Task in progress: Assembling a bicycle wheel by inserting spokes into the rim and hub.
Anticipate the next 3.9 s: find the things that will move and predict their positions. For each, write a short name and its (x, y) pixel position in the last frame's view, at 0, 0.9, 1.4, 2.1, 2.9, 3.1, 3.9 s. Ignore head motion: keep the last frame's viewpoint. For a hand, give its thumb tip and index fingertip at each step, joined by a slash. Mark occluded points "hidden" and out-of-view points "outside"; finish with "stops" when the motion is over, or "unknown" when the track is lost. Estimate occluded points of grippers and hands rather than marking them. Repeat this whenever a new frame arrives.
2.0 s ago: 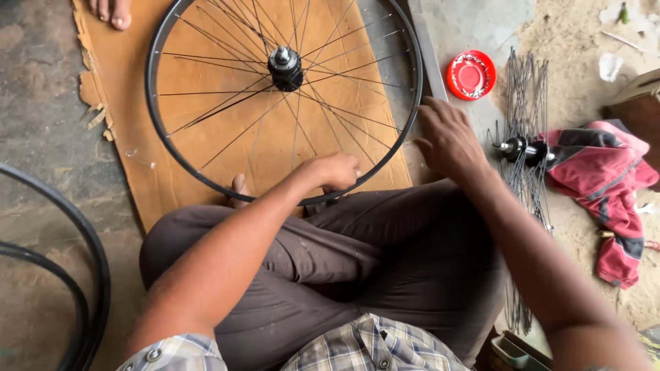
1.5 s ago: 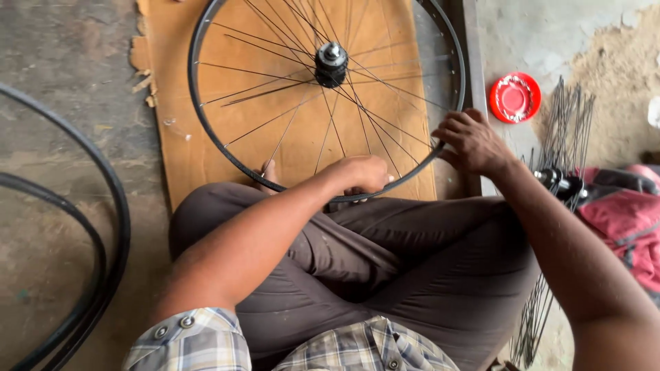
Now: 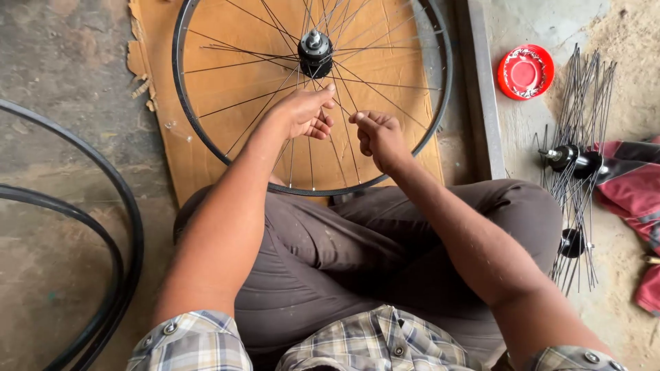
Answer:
black spoked bicycle wheel: (313, 62) (294, 72) (302, 74) (299, 72) (298, 65) (298, 63) (304, 63)
small silver spoke nipple: hidden hidden (496, 90) (401, 170) (390, 168) (389, 167) hidden
left hand: (331, 88)/(330, 110) (361, 182)/(362, 179) (387, 158)/(383, 149) (390, 155)/(384, 148) (388, 154)/(383, 147) (386, 155)/(382, 149) (383, 156)/(378, 143)
right hand: (359, 116)/(353, 123) (493, 101)/(494, 92) (517, 86)/(515, 89) (401, 178)/(403, 168) (393, 166)/(405, 165) (392, 167)/(405, 165) (392, 165)/(396, 163)

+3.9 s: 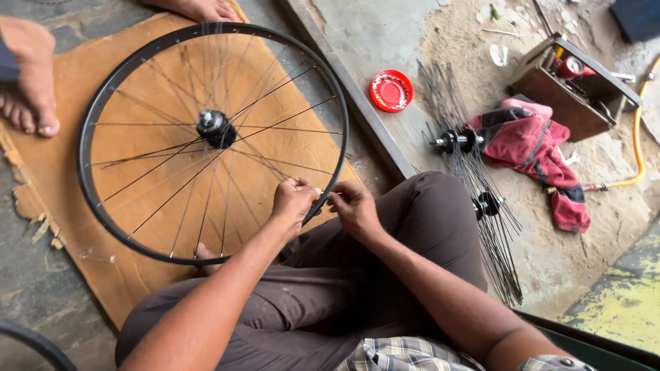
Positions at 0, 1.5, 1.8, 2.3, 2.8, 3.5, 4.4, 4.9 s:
black spoked bicycle wheel: (213, 139) (231, 127) (223, 132) (225, 139) (222, 157) (232, 163) (216, 148) (224, 135)
left hand: (319, 190)/(310, 181) (305, 193)/(290, 179) (303, 193)/(285, 182) (304, 193)/(289, 184) (308, 199)/(294, 187) (315, 196)/(300, 191) (295, 206)/(281, 199) unknown
right hand: (329, 195)/(332, 192) (320, 203)/(322, 200) (318, 207)/(320, 203) (320, 209)/(323, 203) (321, 211)/(326, 209) (327, 213)/(329, 210) unknown

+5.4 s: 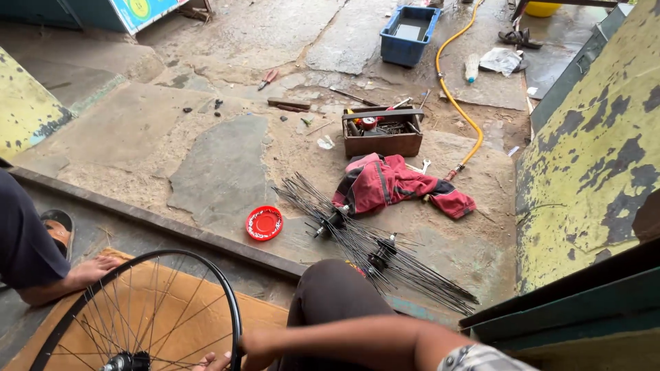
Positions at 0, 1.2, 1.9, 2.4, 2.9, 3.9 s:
black spoked bicycle wheel: (132, 335) (130, 347) (145, 327) (138, 334) (132, 345) (139, 335)
left hand: (219, 346)/(221, 341) (225, 349)/(210, 353) (227, 348)/(229, 342) (229, 346)/(221, 342) outside (234, 340)/(229, 340)
right hand: outside/(240, 359) (240, 355)/(239, 348) (241, 361)/(239, 355) (245, 354)/(245, 348) (245, 343)/(245, 343) outside/(248, 368)

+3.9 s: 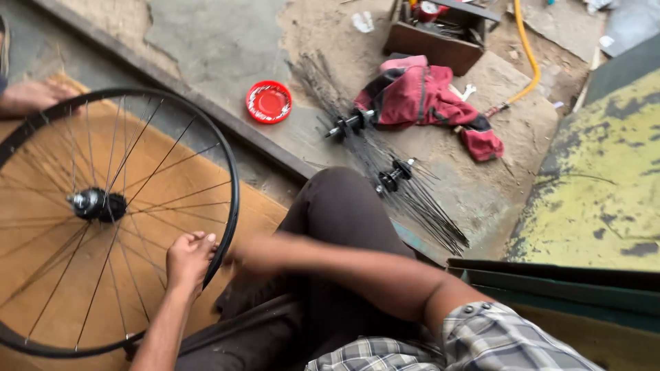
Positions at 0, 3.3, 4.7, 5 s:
black spoked bicycle wheel: (99, 214) (123, 238) (98, 248) (101, 244)
left hand: (212, 236)/(206, 235) (212, 265)/(209, 271) (220, 267)/(209, 260) (221, 266)/(210, 257)
right hand: (237, 285)/(228, 267) (237, 288)/(239, 289) (231, 277)/(238, 277) (230, 274)/(234, 274)

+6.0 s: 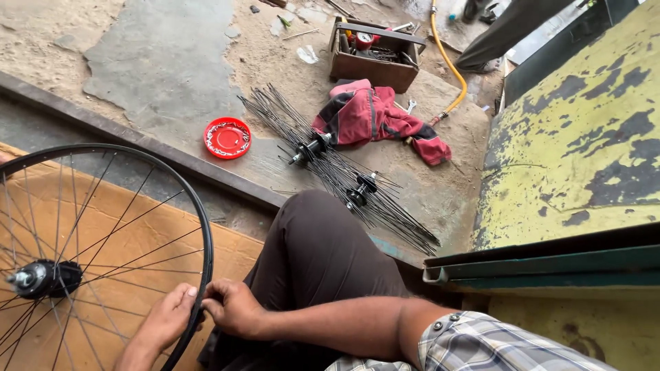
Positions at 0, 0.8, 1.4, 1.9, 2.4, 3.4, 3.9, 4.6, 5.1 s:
black spoked bicycle wheel: (62, 276) (58, 275) (65, 276) (55, 278) (7, 324) (56, 307) (84, 285) (22, 304) (32, 306)
left hand: (194, 290)/(196, 296) (193, 292)/(195, 307) (194, 290)/(197, 302) (191, 286)/(196, 301) (182, 294)/(181, 306) (98, 297)/(107, 304) (113, 303)/(118, 305) (138, 294)/(141, 292) (168, 292)/(169, 288)
right hand: (203, 303)/(206, 299) (201, 308)/(204, 302) (201, 307)/(203, 301) (200, 304)/(203, 296) (188, 272)/(159, 253) (140, 288)/(151, 282) (91, 235)/(97, 240) (183, 236)/(179, 239) (226, 114)/(225, 115)

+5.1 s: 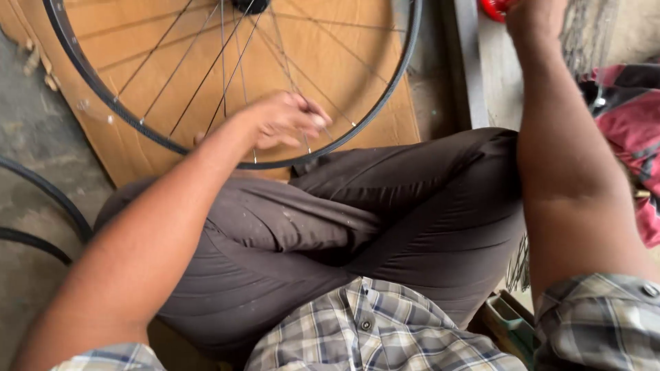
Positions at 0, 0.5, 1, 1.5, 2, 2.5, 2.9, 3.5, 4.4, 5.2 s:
black spoked bicycle wheel: (237, 26) (233, 21) (230, 24) (227, 13) (226, 12) (244, 5) (255, 14) (286, 16) (285, 9) (211, 76)
small silver spoke nipple: hidden hidden hidden (357, 127) (353, 130) (363, 126) (370, 123) (387, 128) (388, 121) (346, 99)
left hand: (323, 127)/(323, 121) (343, 110)/(337, 100) (346, 105)/(341, 99) (348, 106)/(341, 99) (347, 105)/(340, 97) (357, 107)/(349, 99) (360, 108)/(353, 99) (377, 112)/(369, 100) (381, 100)/(371, 91) (332, 73)/(335, 69)
right hand: (519, 1)/(516, 0) (491, 2)/outside (376, 131)/(374, 129) (360, 125)/(370, 122) (358, 126)/(368, 126) (373, 124)/(384, 131) (370, 127)/(379, 130) (388, 129)/(399, 133) (391, 123)/(397, 130) (358, 106)/(368, 112)

